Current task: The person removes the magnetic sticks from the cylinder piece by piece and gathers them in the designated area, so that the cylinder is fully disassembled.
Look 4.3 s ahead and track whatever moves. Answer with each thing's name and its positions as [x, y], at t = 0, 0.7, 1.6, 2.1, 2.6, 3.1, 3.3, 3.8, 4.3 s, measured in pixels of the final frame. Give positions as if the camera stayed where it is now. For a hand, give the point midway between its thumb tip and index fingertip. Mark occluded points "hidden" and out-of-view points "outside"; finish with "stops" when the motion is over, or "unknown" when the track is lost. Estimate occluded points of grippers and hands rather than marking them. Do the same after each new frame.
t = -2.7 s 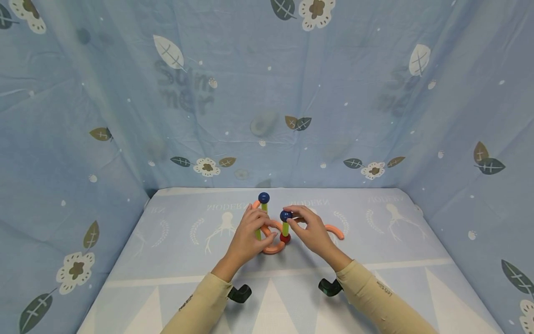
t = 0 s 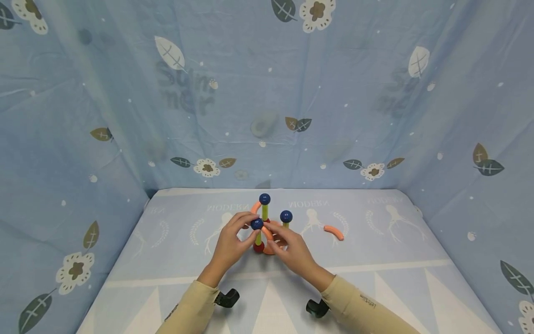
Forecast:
curved orange magnetic stick: [268, 233] [268, 233] [274, 237] [285, 242] [313, 241] [341, 236] [348, 234] [355, 235] [355, 235]
right hand: [263, 234] [263, 233] [269, 236] [279, 243] [307, 241] [336, 235] [344, 234] [353, 237] [353, 237]

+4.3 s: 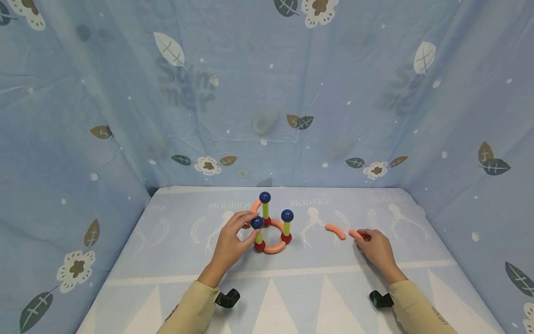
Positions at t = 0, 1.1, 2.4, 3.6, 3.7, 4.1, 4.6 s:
curved orange magnetic stick: [255, 207] [255, 207] [254, 208] [255, 220] stops
blue magnetic ball: [265, 197] [265, 197] [265, 197] [257, 203] stops
left hand: [256, 224] [247, 225] [256, 245] [265, 251] [266, 252] [264, 251] [248, 235]
right hand: [355, 236] [333, 233] [286, 237] [286, 228] [286, 227] [286, 227] [288, 239]

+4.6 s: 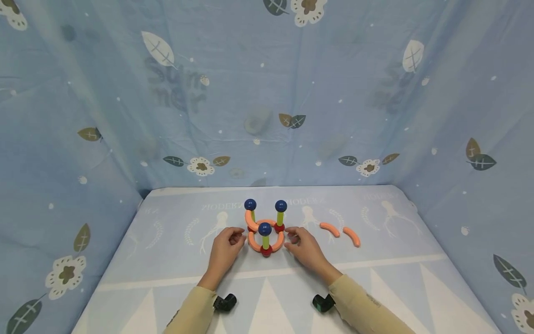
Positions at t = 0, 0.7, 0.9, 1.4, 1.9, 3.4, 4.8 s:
curved orange magnetic stick: [249, 221] [250, 221] [250, 221] [250, 224] [252, 225] [264, 231] [268, 231]
blue magnetic ball: [250, 204] [250, 204] [250, 204] [247, 207] [247, 209] [248, 219] [251, 224]
right hand: [282, 238] [268, 251] [266, 251] [267, 251] [269, 251] [278, 243] [284, 233]

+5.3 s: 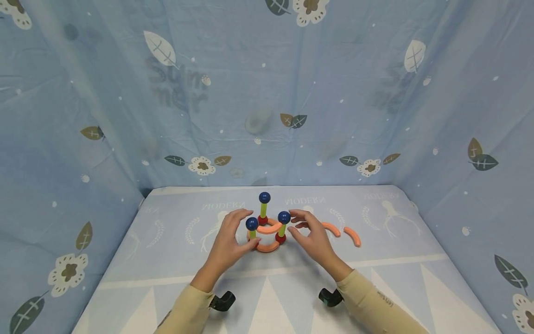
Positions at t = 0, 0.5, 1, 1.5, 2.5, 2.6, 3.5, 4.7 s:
left hand: [254, 226] [268, 230] [270, 232] [268, 231] [265, 234] [265, 233] [262, 226] [249, 224]
right hand: [286, 220] [281, 219] [279, 217] [278, 215] [278, 214] [278, 214] [281, 217] [263, 236]

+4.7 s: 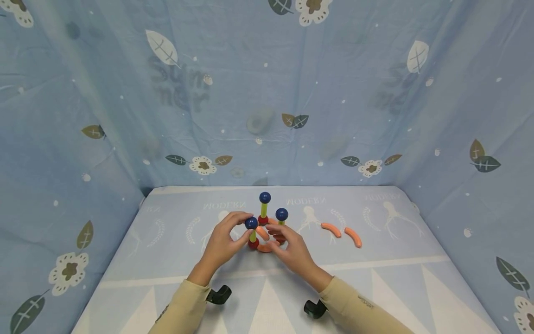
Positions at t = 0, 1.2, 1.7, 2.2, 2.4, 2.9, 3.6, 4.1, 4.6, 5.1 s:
curved orange magnetic stick: [263, 233] [264, 234] [268, 237] [295, 244] [307, 243] [327, 240] stops
right hand: [264, 236] [258, 233] [262, 235] [289, 244] [302, 243] [322, 240] [325, 237] [324, 238] [325, 237] [323, 233]

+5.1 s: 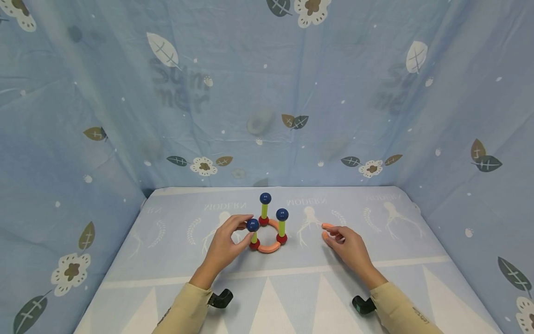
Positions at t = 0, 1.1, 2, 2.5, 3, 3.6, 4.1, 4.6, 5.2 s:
blue magnetic ball: [252, 225] [252, 225] [253, 225] [252, 224] [249, 219] [235, 214] [231, 213] [232, 204] [233, 204]
left hand: [251, 226] [250, 224] [252, 226] [251, 226] [249, 221] [234, 214] [229, 213] [231, 204] [231, 203]
right hand: [323, 234] [281, 245] [254, 236] [250, 235] stops

